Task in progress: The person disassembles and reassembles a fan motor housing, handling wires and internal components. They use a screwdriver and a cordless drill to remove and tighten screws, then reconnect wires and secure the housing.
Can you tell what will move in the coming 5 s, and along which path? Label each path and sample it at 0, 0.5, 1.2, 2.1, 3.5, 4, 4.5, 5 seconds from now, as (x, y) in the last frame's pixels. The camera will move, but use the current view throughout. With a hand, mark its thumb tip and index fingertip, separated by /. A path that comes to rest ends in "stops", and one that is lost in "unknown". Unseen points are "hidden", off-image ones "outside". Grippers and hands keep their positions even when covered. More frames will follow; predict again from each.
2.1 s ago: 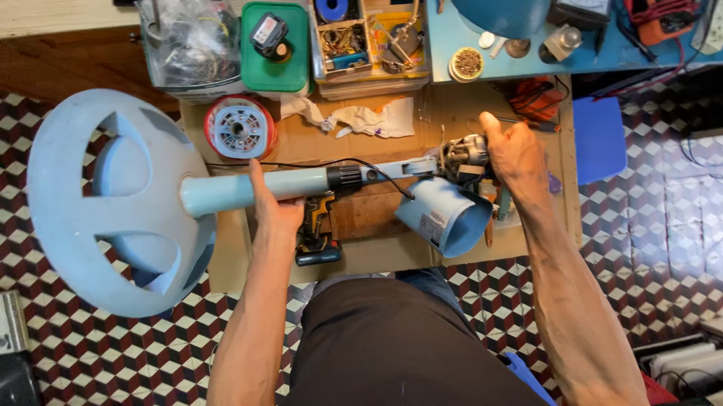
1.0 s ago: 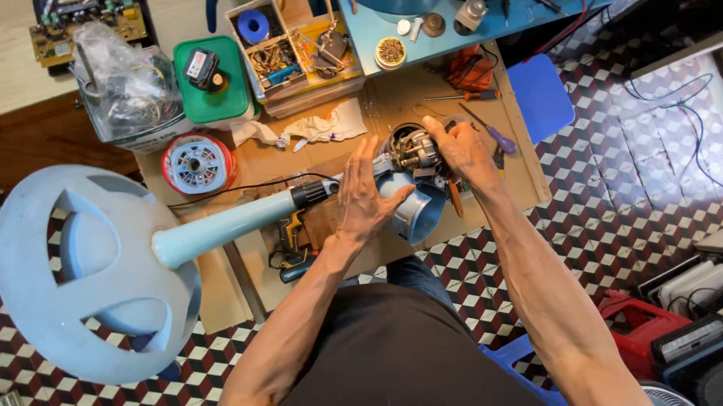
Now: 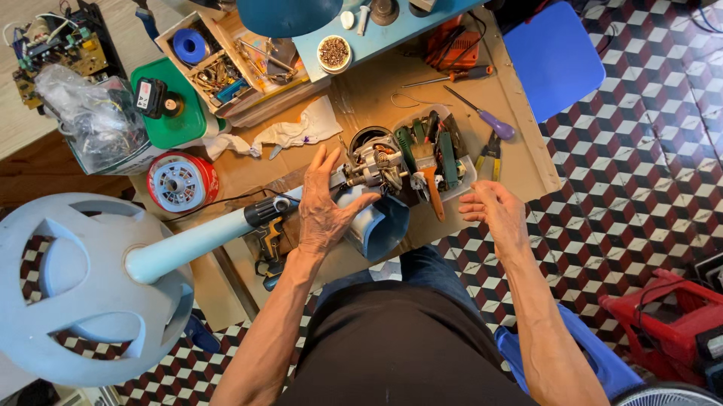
light blue pedestal fan with exposed motor: (237, 222) (252, 195) (252, 180) (233, 214) stops
light blue plastic motor cover: (377, 226) (389, 206) (390, 197) (362, 224) (352, 242) (344, 240) (360, 244) (351, 240)
left hand: (377, 200)/(336, 149) (390, 193)/(343, 148) (392, 185)/(339, 145) (331, 228)/(324, 225) (312, 222)/(348, 228) (326, 238)/(347, 241) (318, 225)/(339, 244) (314, 220)/(325, 228)
right hand: (482, 183)/(472, 186) (509, 158)/(514, 160) (506, 140)/(524, 141) (445, 195)/(445, 190) (374, 232)/(383, 243) (361, 235)/(374, 247) (389, 231)/(391, 255) (377, 231)/(383, 254)

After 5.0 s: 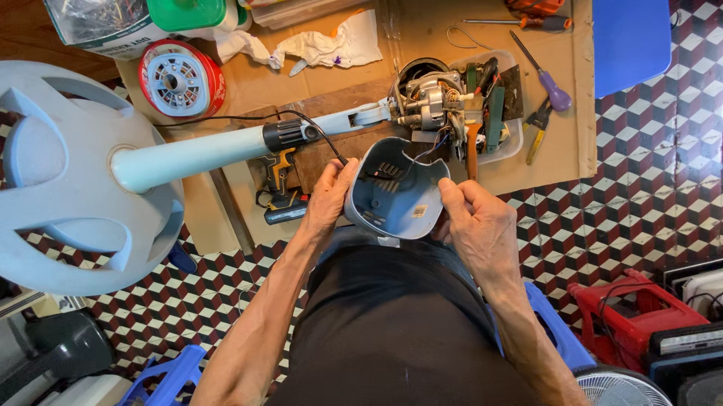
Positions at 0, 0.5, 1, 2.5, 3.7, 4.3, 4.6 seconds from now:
light blue plastic motor cover: (396, 191) (391, 187) (392, 189) (408, 191) (404, 161) (424, 171) (424, 171)
left hand: (350, 162)/(357, 173) (359, 176)/(364, 170) (362, 177)/(365, 176) (363, 161)/(379, 161) (362, 150)/(354, 134) (438, 139)/(431, 116) (445, 137)/(432, 116)
right hand: (444, 184)/(442, 210) (443, 184)/(445, 208) (447, 191)/(444, 215) (455, 190)/(443, 213) (461, 133)/(478, 128) (456, 125)/(465, 126) (463, 122)/(470, 120)

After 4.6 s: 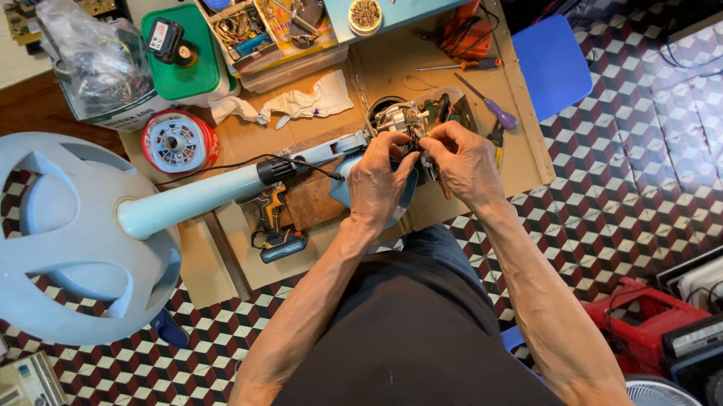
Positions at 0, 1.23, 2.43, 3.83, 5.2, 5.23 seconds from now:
left hand: (414, 156)/(400, 140) (397, 145)/(390, 145) (398, 124)/(400, 136) (410, 135)/(409, 132) (408, 143)/(410, 133) (408, 143)/(409, 134)

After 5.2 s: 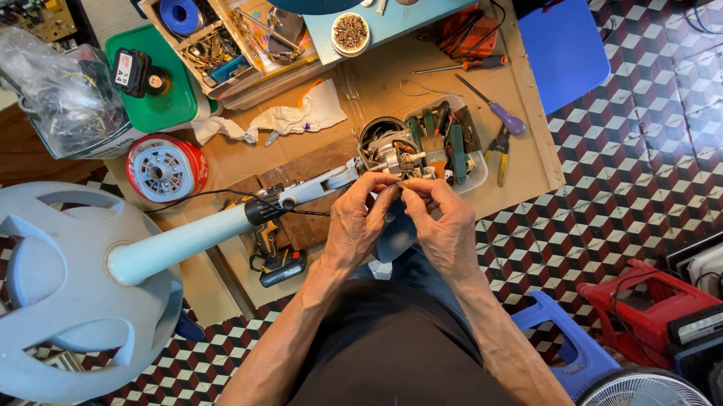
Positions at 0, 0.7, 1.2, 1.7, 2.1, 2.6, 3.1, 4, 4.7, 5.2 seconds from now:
light blue plastic motor cover: (394, 233) (394, 233) (394, 233) (388, 243) (394, 245) (368, 267) (377, 276) (358, 204) (353, 205) (397, 238)
left hand: (393, 190)/(394, 179) (405, 196)/(393, 180) (387, 184)/(389, 177) (382, 186)/(392, 193) (385, 184)/(394, 191) (366, 191)/(374, 199) (397, 218)/(400, 209) (400, 212)/(399, 200) (399, 204)/(398, 186) (394, 197)/(396, 182)
right hand: (410, 191)/(411, 186) (424, 169)/(423, 169) (456, 176)/(445, 177) (400, 230)/(397, 218) (385, 252)/(379, 260) (384, 256)/(375, 270) (382, 248)/(374, 263) (400, 235)/(390, 247) (400, 235)/(396, 233) (414, 185)/(418, 175)

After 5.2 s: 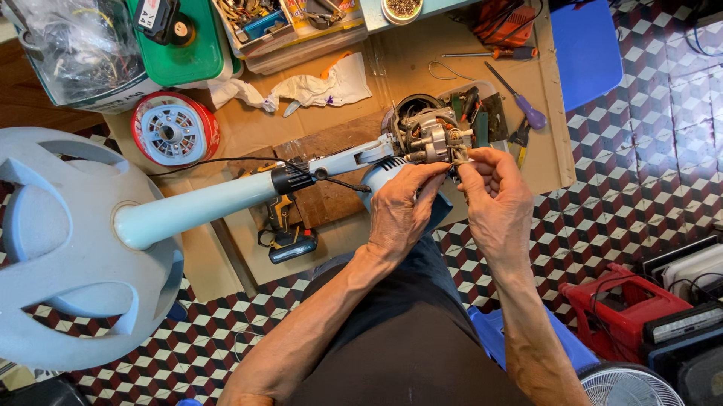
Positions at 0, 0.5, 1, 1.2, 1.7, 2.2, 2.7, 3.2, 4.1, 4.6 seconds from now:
light blue plastic motor cover: (386, 180) (386, 180) (386, 180) (386, 180) (386, 180) (427, 238) (414, 254) (416, 255) (407, 203) (407, 203)
left hand: (439, 179)/(443, 164) (441, 175)/(443, 161) (444, 170)/(440, 163) (444, 165)/(438, 161) (437, 161)/(431, 157) (432, 171)/(426, 172) (430, 178)/(424, 177) (441, 197)/(429, 190) (316, 195)/(329, 214) outside
right hand: (464, 168)/(465, 159) (460, 167)/(457, 165) (457, 170)/(453, 185) (465, 163)/(455, 183) (512, 170)/(497, 179) (449, 227)/(445, 208) (449, 233)/(451, 243) (454, 236)/(458, 250) (465, 199)/(460, 169) (512, 163)/(506, 140)

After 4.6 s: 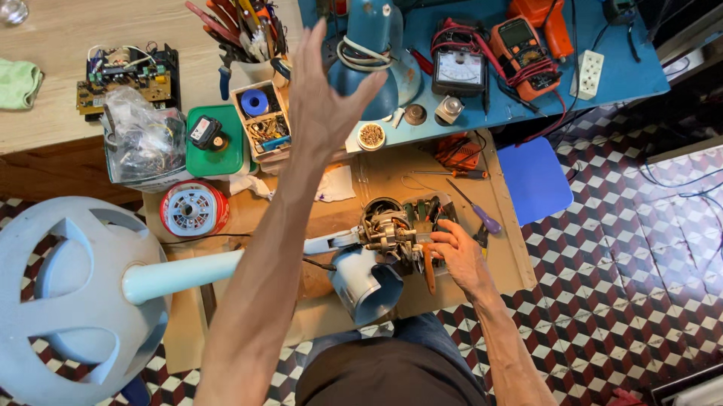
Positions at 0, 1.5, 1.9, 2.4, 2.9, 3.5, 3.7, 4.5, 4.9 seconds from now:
light blue pedestal fan with exposed motor: (232, 264) (239, 288) (237, 285) (242, 260) (244, 259) (240, 258) (234, 257) (240, 244) (240, 244)
light blue plastic motor cover: (367, 284) (347, 305) (340, 306) (363, 287) (383, 277) (377, 250) stops
left hand: (382, 78)/(317, 19) (242, 284)/(256, 273) (239, 274)/(254, 268) (251, 247)/(252, 246) (247, 239)/(245, 248) (246, 239)/(254, 245) (250, 250)/(272, 264) (367, 173)/(353, 165) (366, 164)/(357, 161)
right hand: (442, 241)/(439, 222) (387, 284)/(390, 237) (396, 285)/(399, 244) (403, 205)/(394, 225) (382, 179)/(383, 214) (375, 215)/(394, 195) (376, 220)/(394, 198) (382, 163)/(376, 157) (382, 160)/(376, 157)

